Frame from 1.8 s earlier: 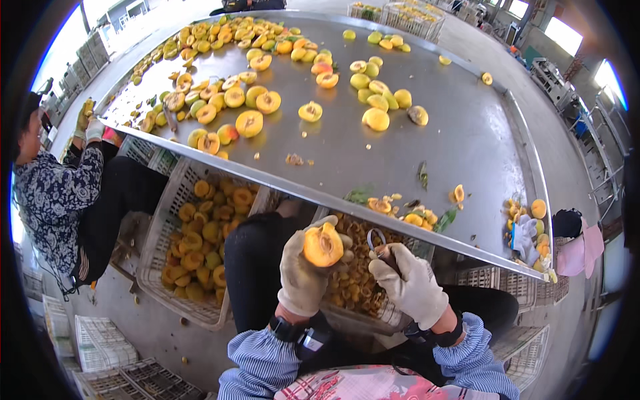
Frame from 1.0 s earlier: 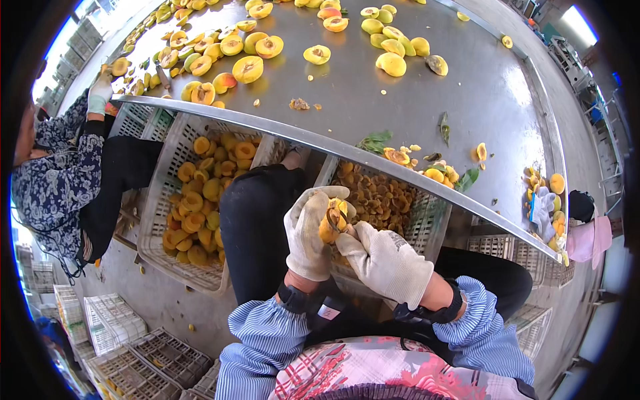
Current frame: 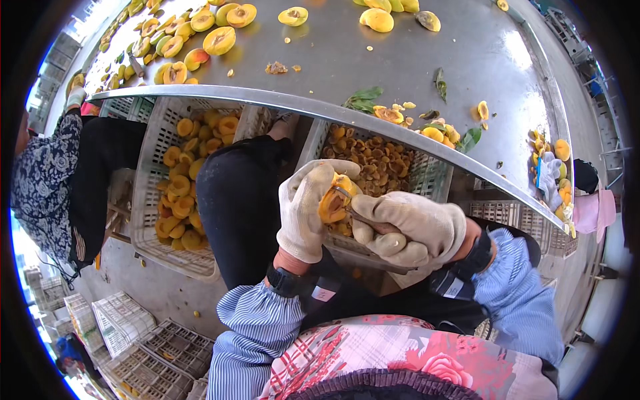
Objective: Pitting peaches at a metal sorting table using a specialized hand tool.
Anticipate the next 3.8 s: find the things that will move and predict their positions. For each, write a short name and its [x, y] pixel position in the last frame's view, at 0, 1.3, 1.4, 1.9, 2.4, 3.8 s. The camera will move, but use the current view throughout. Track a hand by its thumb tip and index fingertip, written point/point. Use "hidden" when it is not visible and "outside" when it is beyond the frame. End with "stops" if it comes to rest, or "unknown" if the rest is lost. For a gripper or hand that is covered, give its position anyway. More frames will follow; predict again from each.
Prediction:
metal pitting tool: [364, 219] [405, 229] [405, 209] [385, 10] [396, 138] [347, 201]
yellow peach half: [338, 200] [314, 185] [250, 184] hidden hidden hidden
yellow peach half: [377, 20] [377, 20] [377, 20] [377, 21] [358, 174] [329, 193]
left hand: [328, 168]/[353, 174] [304, 159]/[314, 149] [232, 157]/[247, 140] [168, 142]/[176, 127] [349, 172]/[365, 157] [323, 177]/[331, 172]
right hand: [357, 207]/[369, 250] [401, 235]/[411, 227] [399, 220]/[410, 208] [375, 27]/[389, 22] [381, 144]/[393, 147] [345, 215]/[362, 205]

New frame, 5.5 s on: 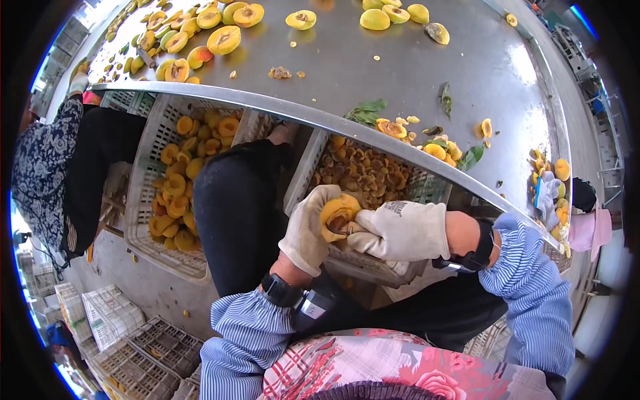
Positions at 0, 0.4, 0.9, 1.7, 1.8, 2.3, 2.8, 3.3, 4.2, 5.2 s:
metal pitting tool: [352, 228] [360, 223] [348, 230] [393, 244] [394, 232] [384, 10] [384, 64] [377, 175] [404, 213] [356, 219]
yellow peach half: [339, 218] [346, 217] [339, 215] [319, 194] [267, 186] hidden hidden hidden hidden hidden
yellow peach half: [375, 20] [375, 20] [375, 20] [375, 20] [375, 20] [374, 21] [357, 135] [340, 181] [321, 187] [338, 215]
left hand: [335, 224]/[341, 194] [344, 228]/[351, 197] [333, 201]/[339, 193] [291, 175]/[312, 162] [226, 172]/[253, 144] [161, 148]/[165, 137] [345, 137]/[348, 119] [295, 170]/[341, 145] [282, 156]/[338, 161] [355, 214]/[353, 194]
right hand: [354, 241]/[369, 234] [360, 240]/[373, 240] [345, 240]/[350, 244] [387, 245]/[392, 245] [388, 243]/[399, 238] [372, 23]/[388, 17] [401, 102]/[362, 130] [361, 185]/[351, 187] [389, 222]/[402, 212] [360, 230]/[375, 223]

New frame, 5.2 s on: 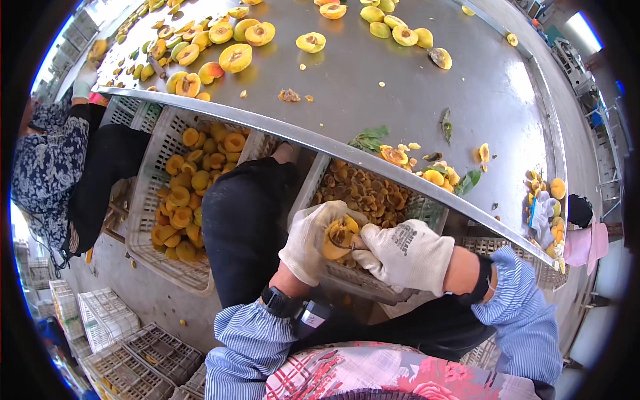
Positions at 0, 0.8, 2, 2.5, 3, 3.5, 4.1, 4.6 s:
metal pitting tool: [357, 241] [350, 245] [355, 221] [350, 220] [345, 218] [349, 219] hidden hidden
yellow peach half: [340, 237] [340, 242] [333, 202] [321, 209] [323, 206] [308, 197] [322, 204] [326, 201]
left hand: [357, 237]/[355, 217] [348, 233]/[342, 222] [337, 187]/[341, 183] [334, 196]/[343, 193] [337, 189]/[345, 188] [336, 180]/[339, 181] [337, 186]/[344, 188] [339, 182]/[345, 182]
right hand: [361, 251]/[375, 245] [353, 261]/[368, 255] [355, 239]/[355, 238] [339, 234]/[332, 240] [343, 231]/[341, 235] [351, 229]/[351, 214] [346, 229]/[352, 222] [353, 227]/[360, 221]

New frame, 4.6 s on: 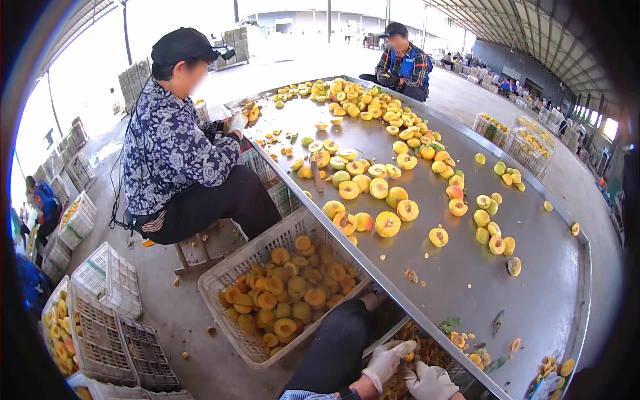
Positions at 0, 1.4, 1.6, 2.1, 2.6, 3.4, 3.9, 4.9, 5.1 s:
metal pitting tool: hidden [408, 362] [410, 363] hidden hidden hidden [396, 368] [392, 363] [392, 361]
left hand: [413, 343]/[414, 343] [406, 343]/[410, 346] [410, 345]/[417, 347] [425, 352]/[431, 344] [426, 352]/[430, 346] [401, 335]/[409, 341] [401, 347]/[408, 346] [398, 339]/[406, 340] [396, 337]/[402, 338]
right hand: [406, 375]/[411, 372] [402, 372]/[416, 370] [406, 375]/[421, 371] [420, 372]/[429, 368] [420, 374]/[429, 364] [400, 373]/[411, 368] [391, 376]/[403, 374] [387, 370]/[386, 378] [388, 366]/[377, 378]

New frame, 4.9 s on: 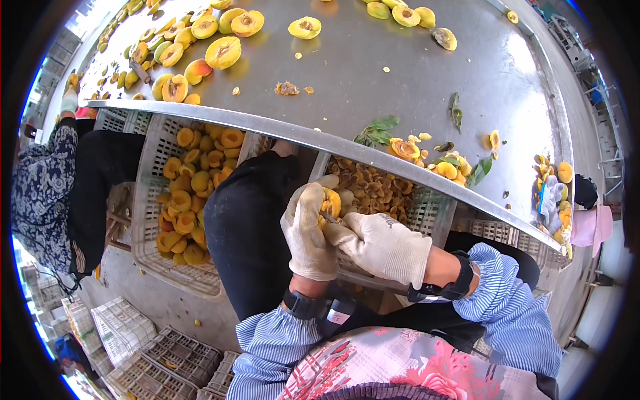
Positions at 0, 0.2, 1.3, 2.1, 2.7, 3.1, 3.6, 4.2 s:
metal pitting tool: [332, 220] [329, 217] [334, 213] [415, 198] [410, 210] [365, 218] [354, 122] [241, 38]
yellow peach half: [329, 206] [327, 203] [332, 203] [327, 210] [327, 210] [352, 241] [194, 233] hidden
left hand: [311, 187]/[330, 180] [307, 185]/[325, 179] [305, 188]/[331, 175] [300, 189]/[332, 175] [293, 187]/[341, 180] [338, 219]/[363, 220] [180, 220]/[196, 206] [185, 171]/[188, 144]
right hand: [327, 236]/[339, 242] [323, 230]/[327, 247] [336, 218]/[335, 247] [437, 184]/[413, 245] [397, 234]/[409, 224] [368, 239]/[367, 214] [346, 147]/[362, 136] [222, 68]/[245, 49]

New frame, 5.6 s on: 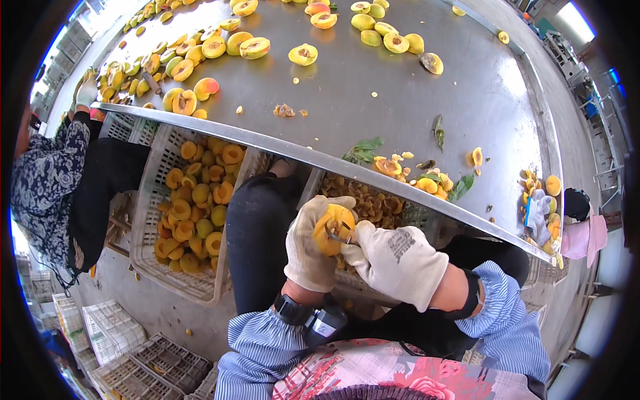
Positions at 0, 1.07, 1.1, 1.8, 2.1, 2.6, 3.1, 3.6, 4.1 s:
metal pitting tool: [349, 234] [335, 239] [336, 239] [335, 235] [355, 228] [403, 239] [443, 54] [427, 157] [388, 207]
large yellow peach half: [334, 229] [324, 230] [325, 230] [326, 229] [320, 229] [236, 229] hidden hidden hidden
peach half with brown patch: [432, 63] [432, 63] [432, 63] [432, 63] [432, 63] [432, 63] [436, 65] [395, 183] [325, 226]
left hand: [324, 207]/[339, 202] [313, 214]/[320, 202] [315, 214]/[321, 202] [317, 209]/[337, 203] [321, 216]/[328, 200] [212, 213]/[224, 183] [322, 198]/[320, 176] [363, 193]/[363, 167] [326, 236]/[316, 211]
right hand: [348, 252]/[365, 240] [344, 262]/[354, 237] [343, 261]/[355, 239] [339, 247]/[344, 271] [369, 240]/[365, 266] [408, 257]/[411, 242] [427, 63]/[438, 64] [436, 168]/[403, 176] [371, 226]/[371, 223]

